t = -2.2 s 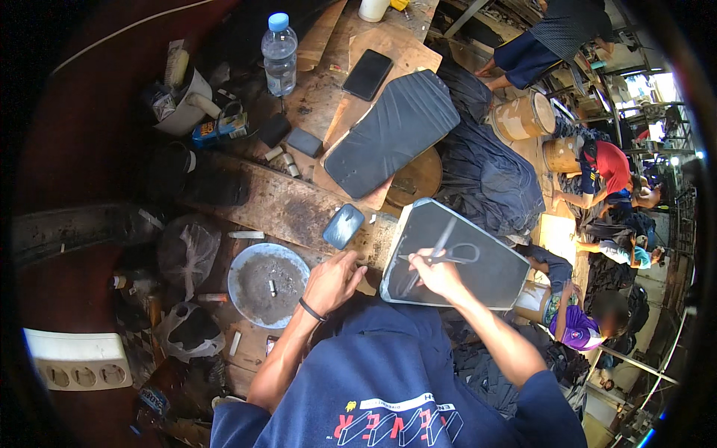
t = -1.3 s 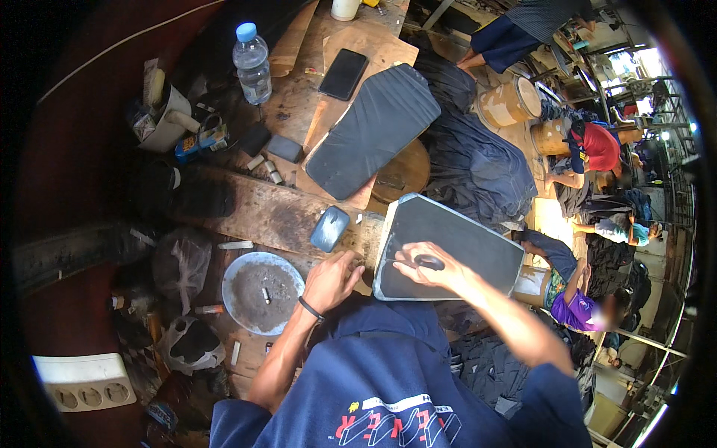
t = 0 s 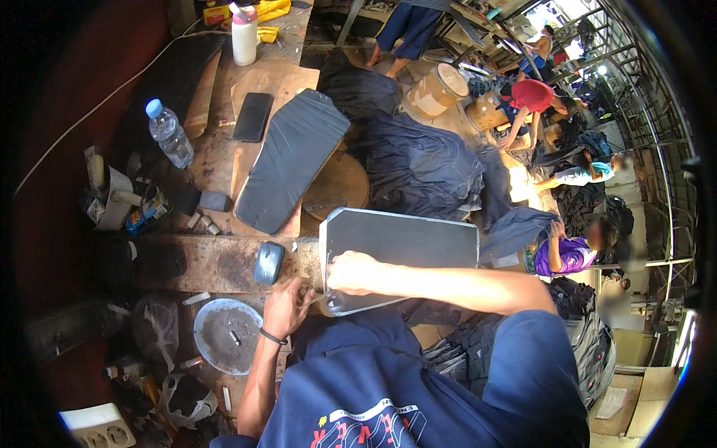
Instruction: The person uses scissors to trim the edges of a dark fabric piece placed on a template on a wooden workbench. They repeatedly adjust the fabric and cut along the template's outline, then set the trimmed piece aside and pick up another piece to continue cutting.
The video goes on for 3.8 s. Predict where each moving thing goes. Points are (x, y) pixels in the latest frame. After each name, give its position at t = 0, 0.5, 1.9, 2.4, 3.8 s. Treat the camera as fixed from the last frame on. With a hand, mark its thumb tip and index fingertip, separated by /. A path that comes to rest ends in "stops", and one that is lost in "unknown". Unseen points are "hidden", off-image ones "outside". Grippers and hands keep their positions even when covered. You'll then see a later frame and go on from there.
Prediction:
metal scissors: (336, 280) (381, 269) (374, 270) (341, 293) (364, 281)
left hand: (311, 293)/(305, 287) (312, 292)/(303, 287) (316, 289)/(312, 285) (317, 289)/(311, 286) (332, 282)/(323, 275)
right hand: (345, 287)/(347, 283) (355, 268)/(354, 279) (348, 274)/(348, 286) (344, 288)/(346, 283) (341, 280)/(344, 286)

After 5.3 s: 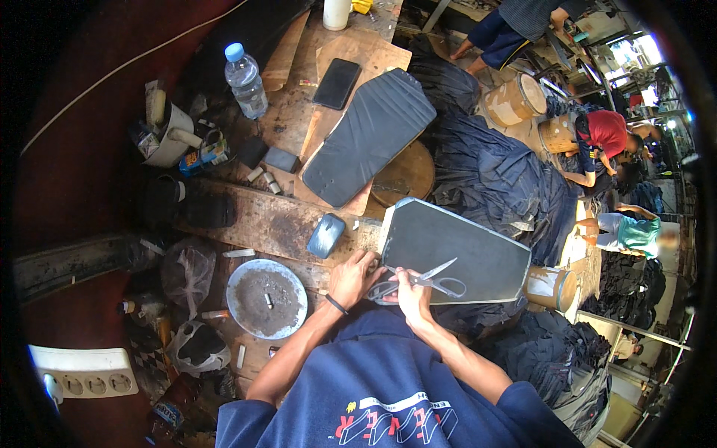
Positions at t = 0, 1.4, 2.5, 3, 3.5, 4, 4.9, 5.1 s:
metal scissors: (419, 280) (408, 276) (462, 267) (457, 264) (469, 254) (493, 255) stops
left hand: (383, 270)/(376, 261) (380, 270)/(373, 259) (384, 267)/(380, 257) (385, 264)/(378, 255) (372, 267)/(365, 255) (358, 265)/(351, 259) (354, 262)/(344, 259) (362, 262)/(352, 256)
right hand: (397, 269)/(391, 277) (390, 272)/(396, 281) (447, 255)/(440, 261) (438, 254)/(431, 259) (456, 244)/(448, 249) (482, 244)/(474, 247) (489, 246)/(481, 249) (488, 244)/(480, 247)

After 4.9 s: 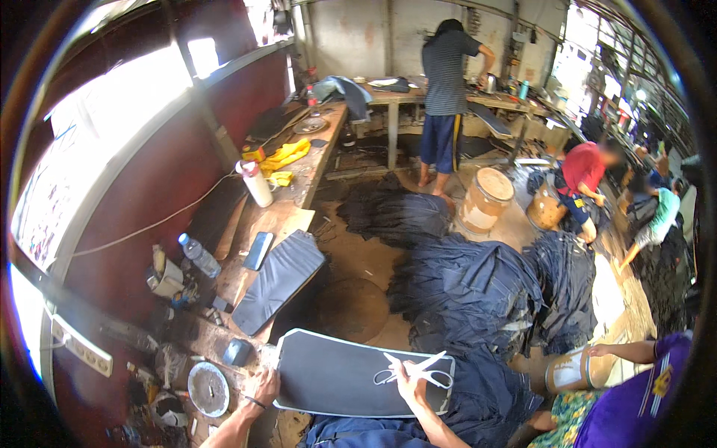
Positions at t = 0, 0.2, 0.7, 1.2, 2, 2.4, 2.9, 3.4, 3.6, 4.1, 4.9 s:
metal scissors: (412, 371) (416, 369) (412, 368) (419, 365) (430, 398) (470, 418) (465, 414) (465, 383) (453, 405) (473, 408) (471, 404)
left hand: (278, 380)/(273, 377) (280, 379)/(274, 374) (281, 380)/(274, 376) (283, 375)/(278, 373) (237, 334)/(235, 330) (316, 361)/(310, 336) (307, 358)/(303, 337) stops
right hand: (397, 363)/(393, 367) (400, 362)/(396, 366) (395, 361)/(390, 367) (405, 354)/(399, 362) (420, 383)/(416, 388) (462, 401)/(456, 406) (458, 399)/(448, 404) (449, 391)/(457, 397) (449, 401)/(453, 399) (460, 394)/(451, 402) (456, 393)/(449, 402)

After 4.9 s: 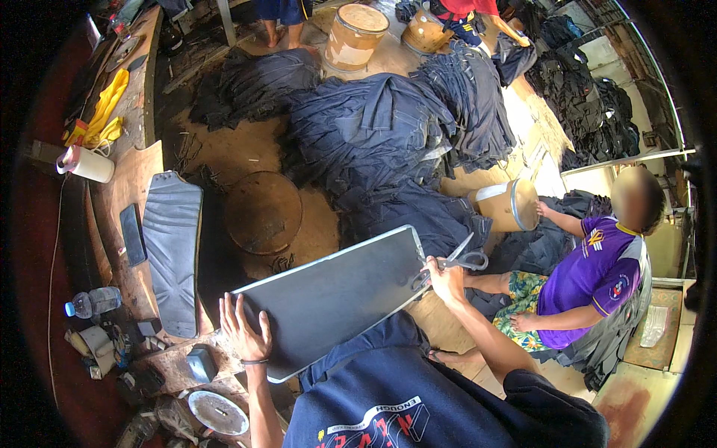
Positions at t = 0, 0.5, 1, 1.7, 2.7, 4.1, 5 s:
metal scissors: (449, 262) (432, 267) (453, 264) (450, 264) (434, 271) (440, 271) (450, 265)
right hand: (428, 257)/(425, 268) (431, 268)/(432, 264) (433, 258)/(428, 268) (430, 260)/(429, 270) (434, 272)/(432, 264) (436, 270)/(439, 266) (430, 260)/(427, 267)

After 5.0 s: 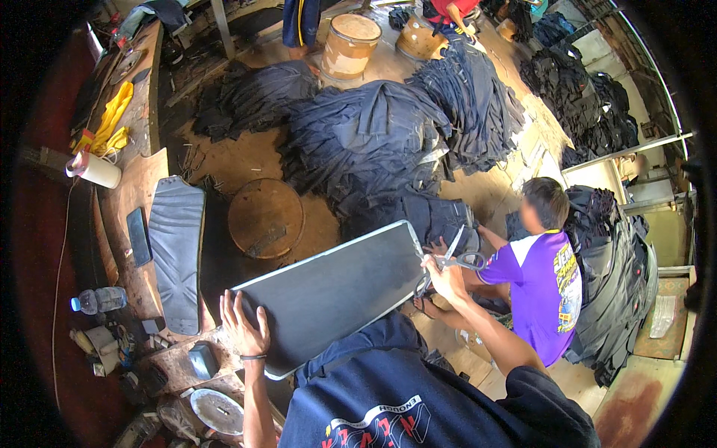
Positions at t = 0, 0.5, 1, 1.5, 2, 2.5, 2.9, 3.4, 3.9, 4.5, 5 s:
metal scissors: (447, 260) (446, 264) (428, 263) (448, 258) (438, 259) (452, 250) (449, 274) (439, 266) (443, 264) (445, 266) (431, 264)

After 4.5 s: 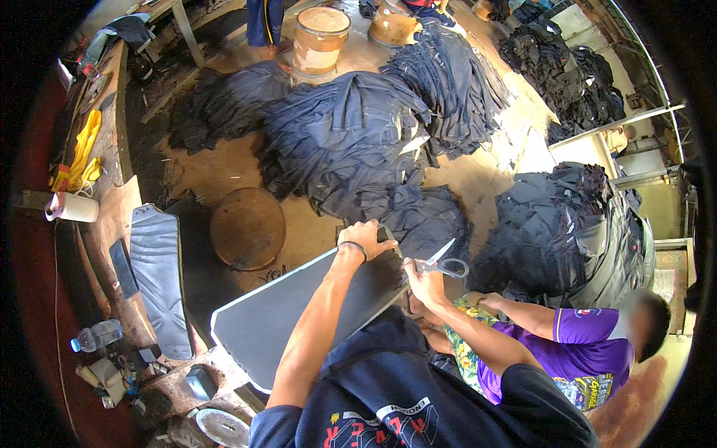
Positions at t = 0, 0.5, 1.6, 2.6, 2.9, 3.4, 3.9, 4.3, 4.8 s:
metal scissors: (431, 264) (416, 265) (428, 267) (436, 254) (440, 274) (445, 260) (445, 253) (441, 239) (303, 208)
left hand: (396, 245)/(371, 231) (397, 244)/(373, 229) (395, 244)/(371, 228) (392, 248)/(391, 228) (395, 263)/(396, 254) (393, 255)/(390, 247) (394, 257)/(394, 243) (399, 250)/(396, 241) (413, 238)/(410, 223)
right hand: (407, 261)/(407, 271) (406, 266)/(413, 265) (409, 257)/(406, 267) (414, 253)/(418, 254) (429, 255)/(419, 259) (435, 242)/(422, 245) (436, 235)/(424, 237) (427, 220)/(416, 221) (282, 231)/(293, 236)

